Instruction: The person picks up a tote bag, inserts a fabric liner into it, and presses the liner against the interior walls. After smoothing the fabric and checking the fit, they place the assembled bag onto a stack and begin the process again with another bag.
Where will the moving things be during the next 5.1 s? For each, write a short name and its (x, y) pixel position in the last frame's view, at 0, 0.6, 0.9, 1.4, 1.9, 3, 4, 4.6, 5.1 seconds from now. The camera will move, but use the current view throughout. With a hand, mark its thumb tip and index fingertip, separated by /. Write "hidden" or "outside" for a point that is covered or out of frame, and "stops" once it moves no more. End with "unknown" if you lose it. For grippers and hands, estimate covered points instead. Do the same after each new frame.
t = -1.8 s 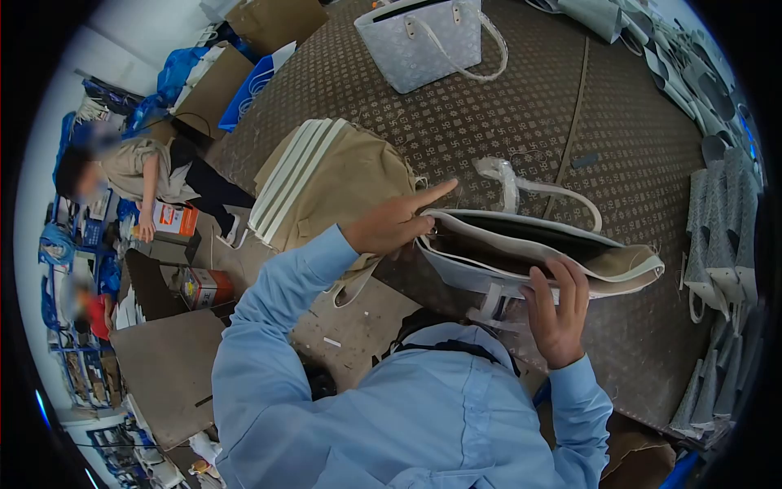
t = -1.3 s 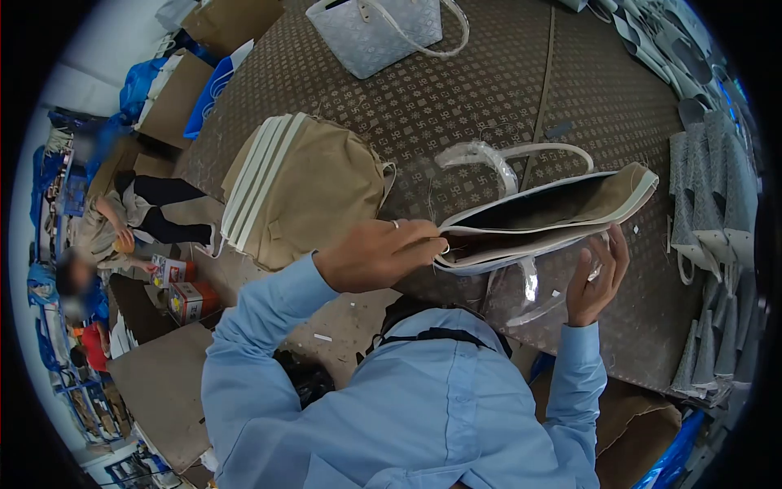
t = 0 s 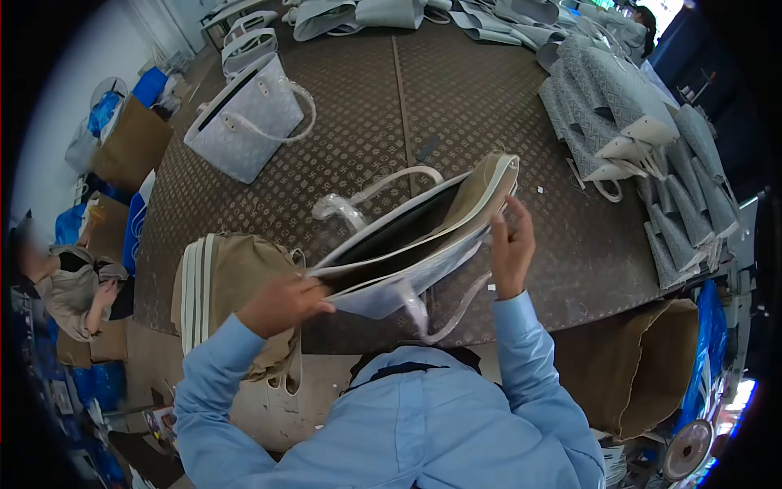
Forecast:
white patterned tote bag: (409, 263) (414, 273) (436, 274) (431, 278) (428, 271) (423, 274) (423, 271) (423, 263) (405, 269)
tan fabric liner: (422, 235) (423, 245) (441, 246) (443, 264) (441, 265) (436, 271) (437, 272) (431, 267) (407, 272)
left hand: (335, 318)/(324, 302) (507, 279)/(489, 229) (499, 253)/(493, 224) (460, 253)/(465, 241) (469, 271)/(461, 256) (464, 275)/(459, 261) (464, 274)/(459, 261) (473, 276)/(469, 263) (468, 283)/(469, 261)
right hand: (497, 214)/(504, 200) (490, 278)/(497, 258) (506, 258)/(512, 239) (485, 269)/(499, 244) (490, 277)/(498, 249) (493, 279)/(494, 252) (496, 277)/(497, 253) (496, 273)/(504, 252) (497, 267)/(500, 272)

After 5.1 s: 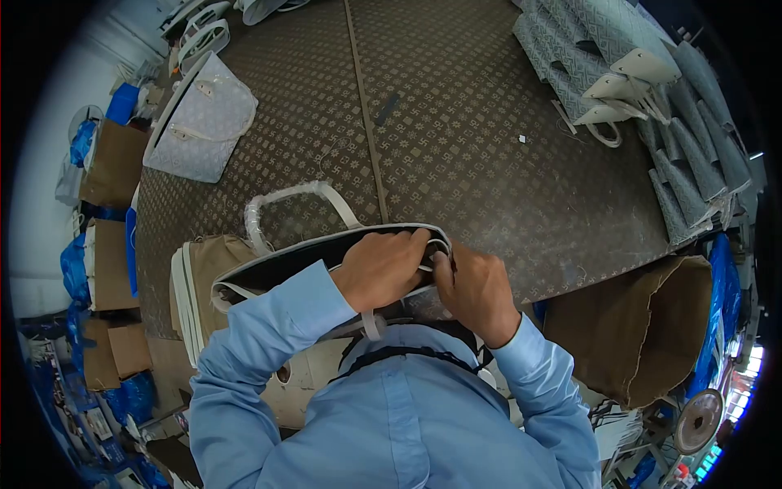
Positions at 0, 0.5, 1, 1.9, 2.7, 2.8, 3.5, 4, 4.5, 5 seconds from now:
white patterned tote bag: (332, 269) (325, 269) (332, 285) (330, 275) (323, 275) (323, 273) (347, 262) (353, 259) (371, 264) (354, 272)
tan fabric liner: (336, 271) (325, 271) (331, 275) (327, 269) (320, 268) (321, 267) (344, 252) (365, 241) (381, 243) (358, 255)
left hand: (413, 273)/(413, 247) (426, 269)/(422, 242) (433, 244)/(438, 236) (455, 254)/(438, 260) (225, 259)/(223, 248) (227, 271)/(226, 261) (245, 266)/(249, 257) (350, 276)/(365, 249) (333, 258)/(365, 250) (332, 288)/(352, 278)
right hand: (439, 256)/(448, 259) (440, 244)/(452, 258) (441, 251)/(457, 254) (435, 232)/(468, 242) (435, 249)/(447, 254) (436, 255)/(444, 260) (474, 215)/(466, 188) (376, 288)/(366, 275) (388, 293)/(377, 281) (376, 283)/(374, 274)

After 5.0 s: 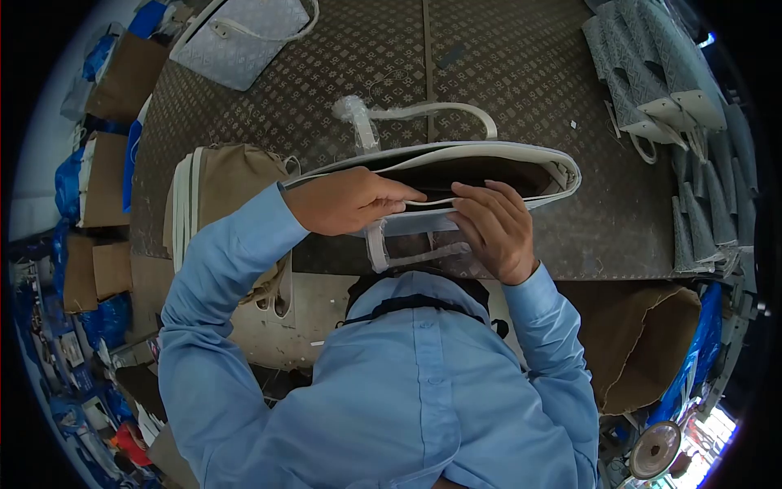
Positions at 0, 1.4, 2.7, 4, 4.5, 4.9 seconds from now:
white patterned tote bag: (430, 196) (415, 197) (430, 201) (464, 219) (440, 217) (427, 216)
tan fabric liner: (440, 178) (413, 186) (430, 191) (470, 219) (446, 220) (435, 219)
left hand: (400, 209)/(420, 204) (345, 238)/(359, 218) (377, 226)/(350, 220) (545, 270)/(525, 262) (412, 262)/(416, 232) (440, 263)/(441, 254)
right hand: (453, 214)/(460, 202) (450, 219)/(465, 206) (472, 230)/(487, 215) (580, 211)/(549, 192) (490, 275)/(498, 235) (476, 277)/(477, 257)

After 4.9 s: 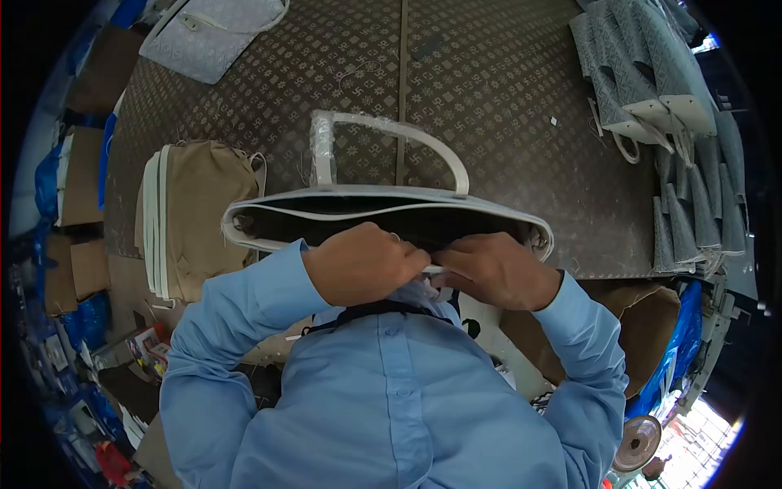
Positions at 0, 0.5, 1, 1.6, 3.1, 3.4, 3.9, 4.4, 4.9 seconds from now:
white patterned tote bag: (389, 222) (389, 227) (380, 230) (377, 225) (399, 232) (422, 231) (417, 217) (382, 217) (362, 224)
tan fabric liner: (397, 226) (395, 233) (385, 250) (377, 230) (399, 226) (437, 231) (418, 213) (380, 209) (361, 212)
left hand: (403, 273)/(404, 262) (418, 297)/(413, 266) (380, 297)/(362, 272) (287, 251)/(276, 214) (370, 204)/(363, 175) (444, 209)/(467, 158) (308, 186)/(323, 147) (254, 167)/(277, 160) (217, 200)/(235, 174)
right hand: (439, 289)/(442, 267) (433, 293)/(435, 266) (436, 288)/(441, 273) (481, 258)/(490, 222) (451, 208)/(455, 173) (468, 218)/(498, 210) (527, 212)/(532, 214) (557, 210)/(538, 197) (555, 224)/(561, 198)

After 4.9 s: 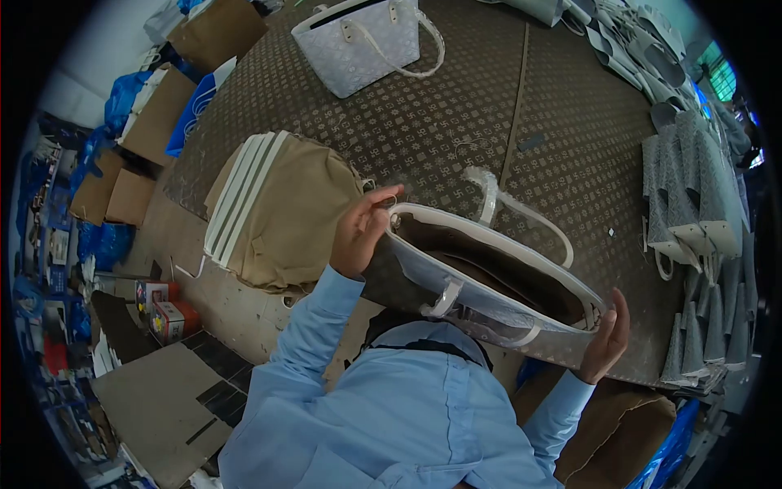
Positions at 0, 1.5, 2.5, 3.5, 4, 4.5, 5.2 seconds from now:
white patterned tote bag: (489, 271) (515, 291) (531, 258) hidden (728, 160) stops
tan fabric liner: (491, 263) (506, 292) (554, 248) hidden hidden hidden hidden
left hand: (378, 206)/(392, 192) (511, 303)/(519, 289) (493, 123)/(494, 154) (470, 226)/(458, 210) (474, 242)/(464, 224) (479, 243)/(469, 224) (402, 228)/(404, 220)
right hand: (608, 307)/(614, 291) (533, 320)/(546, 306) (573, 320)/(575, 285) unknown

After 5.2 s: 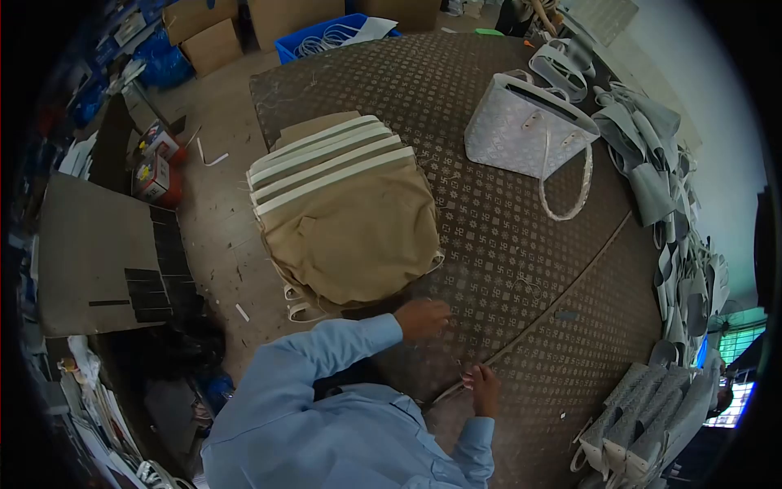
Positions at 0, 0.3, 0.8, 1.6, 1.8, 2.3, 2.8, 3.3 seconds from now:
white patterned tote bag: (528, 128) (528, 128) (536, 154) (515, 357) (510, 352) (508, 378) (514, 380) (493, 375)
left hand: (442, 323)/(447, 315) (309, 217)/(310, 209) (313, 219)/(317, 217) (465, 365)/(472, 353) (462, 374)/(467, 353) (374, 354)/(366, 333) (262, 215)/(262, 214) (253, 213)/(262, 213)
right hand: (475, 367)/(472, 362) (502, 188)/(520, 173) (528, 145)/(545, 150) (496, 464)/(507, 462) (493, 462)/(503, 463) (498, 482)/(509, 484) (469, 448)/(472, 448) (460, 433)/(466, 426)

